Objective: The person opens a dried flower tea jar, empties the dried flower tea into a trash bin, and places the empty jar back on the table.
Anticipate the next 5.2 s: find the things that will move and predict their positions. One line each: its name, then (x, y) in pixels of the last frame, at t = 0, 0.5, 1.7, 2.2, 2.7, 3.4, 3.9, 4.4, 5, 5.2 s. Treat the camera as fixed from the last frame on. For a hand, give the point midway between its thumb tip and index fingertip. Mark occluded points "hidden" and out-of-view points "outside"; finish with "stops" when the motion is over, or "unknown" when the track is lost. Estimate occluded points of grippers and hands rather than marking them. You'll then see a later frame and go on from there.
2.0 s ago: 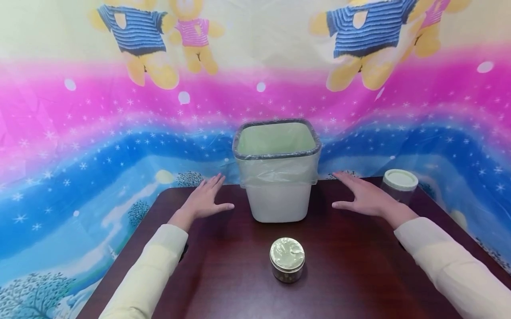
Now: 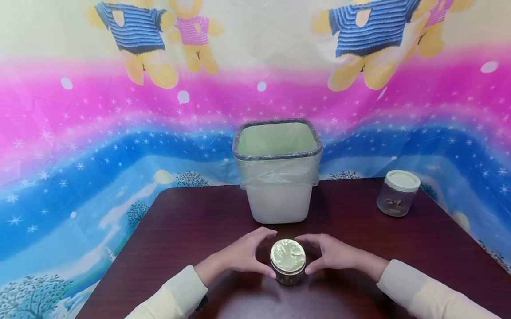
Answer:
gold jar lid: (287, 255) (288, 255) (287, 248) stops
small clear jar of dried flower tea: (287, 267) (288, 267) (287, 259) stops
right hand: (301, 256) (297, 260) (293, 257) stops

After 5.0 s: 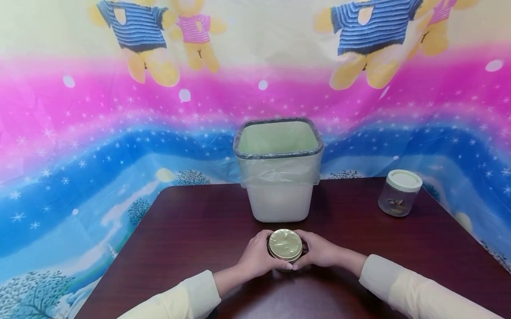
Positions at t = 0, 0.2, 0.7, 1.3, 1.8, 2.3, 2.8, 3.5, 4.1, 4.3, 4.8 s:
left hand: (287, 251) (286, 251) (279, 243) (284, 248) (285, 249) (285, 250) (285, 251) (281, 244) (286, 247) stops

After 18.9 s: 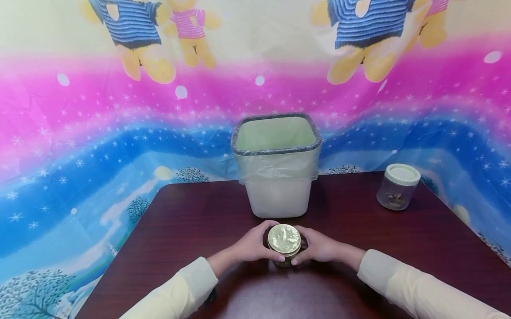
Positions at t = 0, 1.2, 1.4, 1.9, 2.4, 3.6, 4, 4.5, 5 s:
gold jar lid: (284, 239) (281, 232) (277, 229) (259, 218) (254, 226) (256, 235) stops
left hand: (286, 243) (283, 235) (279, 231) (260, 221) (256, 228) (257, 238) (258, 240) (258, 239) (253, 222)

